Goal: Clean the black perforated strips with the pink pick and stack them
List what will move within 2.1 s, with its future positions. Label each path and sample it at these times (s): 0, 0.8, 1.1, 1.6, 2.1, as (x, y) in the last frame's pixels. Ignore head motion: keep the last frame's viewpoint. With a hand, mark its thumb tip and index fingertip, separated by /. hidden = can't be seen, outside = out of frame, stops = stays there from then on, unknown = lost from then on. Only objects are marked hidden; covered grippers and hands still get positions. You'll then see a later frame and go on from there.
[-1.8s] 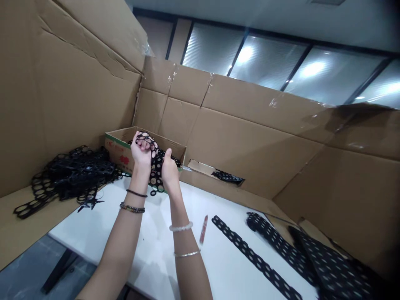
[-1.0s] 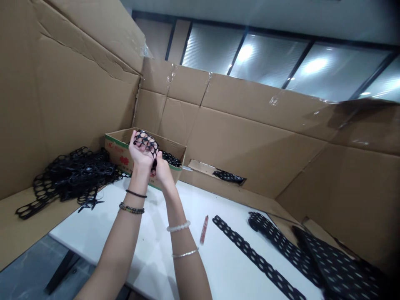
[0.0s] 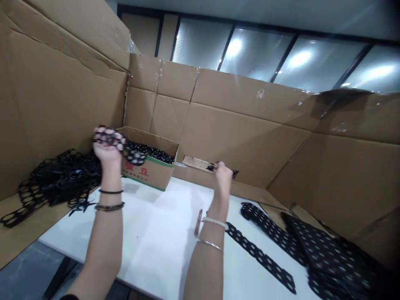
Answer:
black perforated strip: (119, 143) (152, 141) (151, 146) (169, 146) (180, 161)
left hand: (100, 130)/(103, 136) (144, 122)/(141, 133) (142, 120)/(139, 133) (151, 123)/(166, 140) (177, 136)/(175, 152)
right hand: (224, 160)/(218, 167) (167, 151)/(159, 152) (159, 152)/(154, 159) (172, 138)/(169, 143) (177, 145)/(177, 155)

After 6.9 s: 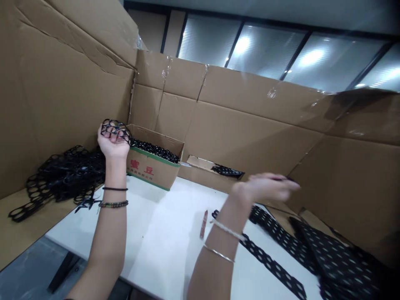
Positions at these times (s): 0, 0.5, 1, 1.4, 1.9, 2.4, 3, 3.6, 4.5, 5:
black perforated strip: (117, 132) (134, 134) (150, 135) (158, 136) (110, 126) (144, 134) (180, 143) (150, 138) (195, 156) (173, 164)
left hand: (108, 122)/(108, 136) (124, 122)/(124, 137) (142, 120)/(141, 136) (143, 119)/(142, 135) (100, 120)/(106, 129) (137, 118)/(135, 133) (174, 134)/(171, 139) (147, 119)/(147, 121) (204, 150)/(201, 157) (176, 171)/(173, 172)

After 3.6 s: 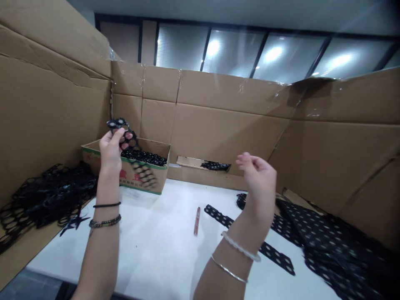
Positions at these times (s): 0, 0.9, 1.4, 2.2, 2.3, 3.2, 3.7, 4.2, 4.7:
black perforated strip: (130, 147) (173, 157) (158, 168) (148, 172) (147, 173) (121, 189) (161, 158) (141, 173) (140, 174)
pink pick: (197, 221) hidden hidden (177, 150) (173, 155) (176, 165) (183, 157) (165, 162) (165, 161)
left hand: (124, 129)/(125, 130) (180, 151)/(179, 158) (161, 174)/(158, 176) (165, 156)/(165, 164) (165, 155)/(165, 163) (159, 163)/(160, 167) (155, 151)/(156, 158) (154, 150)/(152, 157) (153, 151)/(152, 157)
right hand: (242, 151)/(239, 157) (175, 147)/(175, 149) unknown

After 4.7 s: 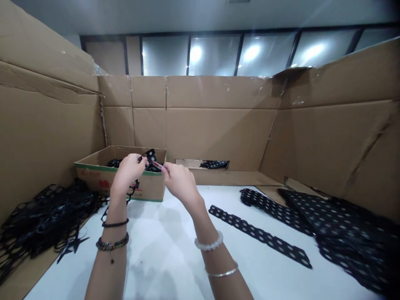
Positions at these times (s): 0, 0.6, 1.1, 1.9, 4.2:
black perforated strip: (136, 183) (136, 185) (121, 194) (159, 164) (152, 184)
pink pick: (160, 167) (160, 167) (163, 167) (177, 165) (194, 217)
left hand: (147, 158)/(147, 165) (148, 158)/(149, 165) (156, 166)/(157, 170) (158, 159)/(160, 164) (170, 159)/(171, 164)
right hand: (164, 168)/(164, 175) (164, 169)/(164, 175) (170, 174)/(166, 174) (181, 166)/(179, 171) (176, 155)/(173, 152)

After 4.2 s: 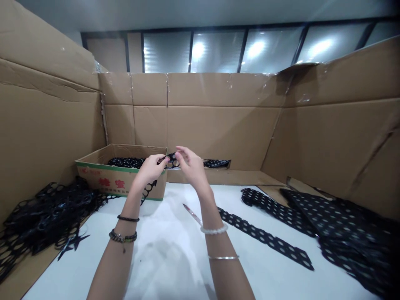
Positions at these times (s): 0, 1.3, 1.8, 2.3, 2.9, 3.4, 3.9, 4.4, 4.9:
black perforated strip: (152, 183) (122, 174) (103, 213) stops
pink pick: (193, 215) (193, 215) (193, 215) (193, 215) (193, 215) (190, 209) (173, 145) (169, 159) (170, 165)
black perforated strip: (262, 237) (262, 237) (262, 237) (240, 228) (160, 181) (157, 174) (146, 173) (161, 152) (125, 200)
left hand: (171, 158)/(171, 163) (126, 147)/(129, 147) (119, 149)/(79, 144) (126, 151)/(118, 146) (169, 146)/(174, 144) (169, 146)/(171, 154) (161, 146)/(165, 152) (165, 151)/(169, 159) (169, 163)/(166, 169)
right hand: (177, 155)/(174, 151) (174, 161)/(169, 160) (213, 165)/(211, 165) (221, 211)/(222, 205) (175, 147)/(177, 154) (192, 211)/(192, 211) (175, 148)/(171, 156) (170, 155)/(168, 159) (173, 166)/(171, 167)

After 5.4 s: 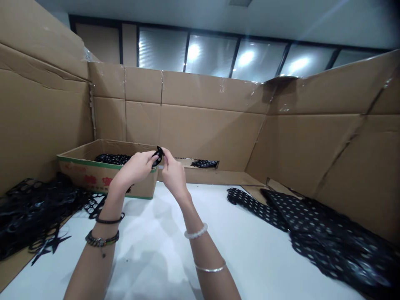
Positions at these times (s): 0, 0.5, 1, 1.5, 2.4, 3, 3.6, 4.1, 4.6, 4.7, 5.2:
pink pick: hidden hidden hidden (163, 160) (164, 156) (181, 161) (186, 197) outside hidden hidden hidden
black perforated strip: (156, 158) (92, 205) (127, 158) (83, 160) (176, 167) (168, 164) (161, 180) hidden hidden hidden hidden
left hand: (158, 156)/(161, 161) (155, 162)/(154, 170) (135, 157)/(136, 162) (113, 151)/(108, 161) (172, 167)/(172, 170) (158, 157)/(151, 169) (159, 187)/(151, 198) outside unknown
right hand: (165, 157)/(160, 149) (160, 164)/(156, 148) (199, 152)/(193, 140) (163, 161)/(167, 150) (161, 164)/(159, 162) (177, 165)/(175, 166) (188, 201)/(184, 201) outside unknown

